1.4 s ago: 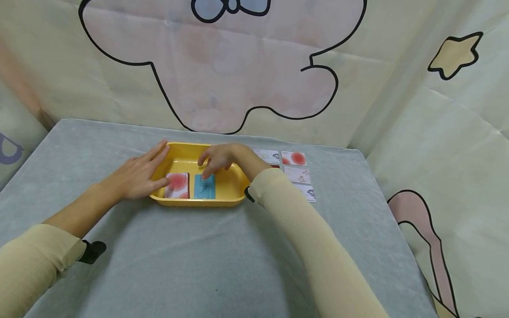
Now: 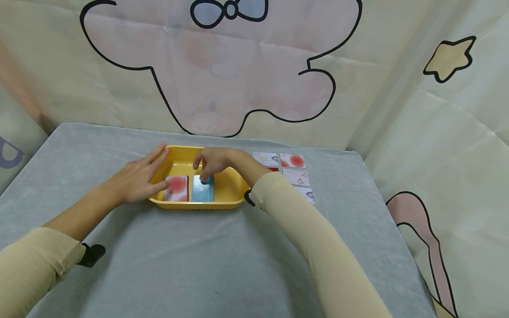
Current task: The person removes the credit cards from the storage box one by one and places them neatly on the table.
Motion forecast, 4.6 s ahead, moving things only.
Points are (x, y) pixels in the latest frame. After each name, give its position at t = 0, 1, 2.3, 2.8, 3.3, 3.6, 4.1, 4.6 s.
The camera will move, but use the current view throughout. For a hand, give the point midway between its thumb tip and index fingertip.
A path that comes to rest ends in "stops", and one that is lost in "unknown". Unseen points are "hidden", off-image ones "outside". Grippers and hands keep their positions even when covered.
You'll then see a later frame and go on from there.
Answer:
blue VIP card: (203, 189) (213, 189) (242, 186) (259, 186) (268, 192) (275, 196) (278, 209) (278, 213)
right hand: (200, 176) (210, 180) (245, 174) (264, 179) (274, 185) (280, 189) (286, 203) (285, 208)

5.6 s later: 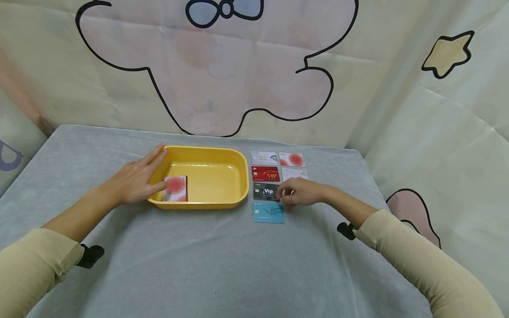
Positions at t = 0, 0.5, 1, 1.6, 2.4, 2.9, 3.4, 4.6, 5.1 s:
right hand: (282, 203) (265, 174) (236, 167) (211, 175) (189, 175) (179, 175) (177, 176) (179, 174) (182, 175)

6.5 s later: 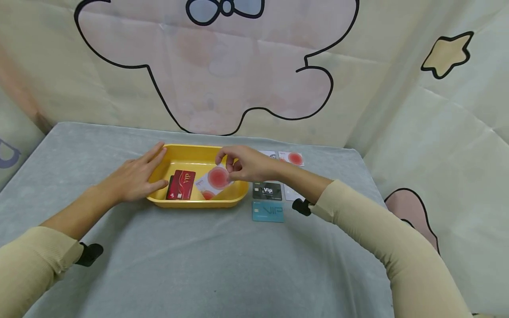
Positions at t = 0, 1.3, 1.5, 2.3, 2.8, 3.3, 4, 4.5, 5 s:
white card with red circles: (214, 182) (280, 189) (289, 193) (302, 209) (302, 212) (301, 210) (293, 208) stops
right hand: (224, 173) (295, 183) (304, 188) (316, 205) (316, 209) (318, 206) (295, 166) (252, 149) (226, 160)

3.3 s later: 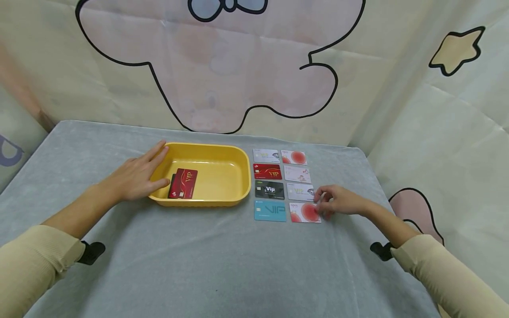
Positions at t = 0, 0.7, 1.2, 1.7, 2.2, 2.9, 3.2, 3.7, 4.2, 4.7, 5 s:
right hand: (321, 206) (299, 165) (254, 148) (228, 159) (217, 163) (206, 170) (197, 169) (187, 172) (179, 175) stops

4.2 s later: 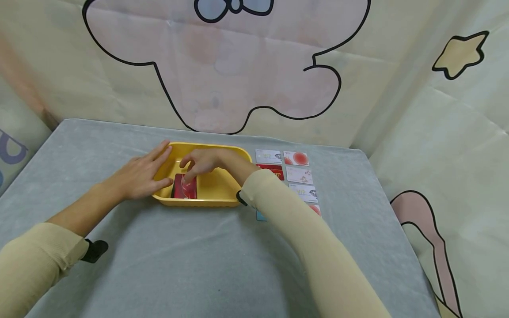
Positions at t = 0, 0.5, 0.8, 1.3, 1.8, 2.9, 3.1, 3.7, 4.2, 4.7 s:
red VIP card: (186, 186) (184, 187) (185, 187) (185, 186) (186, 184) (188, 183) (187, 180) (206, 183) (225, 178) (248, 172)
right hand: (183, 175) (181, 177) (180, 177) (184, 177) (187, 175) (191, 172) (194, 169) (204, 171) (228, 170) (259, 165)

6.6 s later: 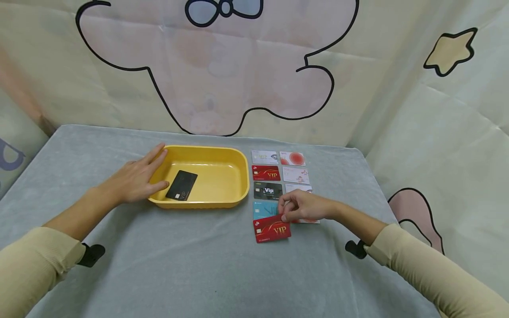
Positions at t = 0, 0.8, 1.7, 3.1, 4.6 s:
right hand: (284, 219) (286, 229) (284, 210) (224, 158) (186, 167)

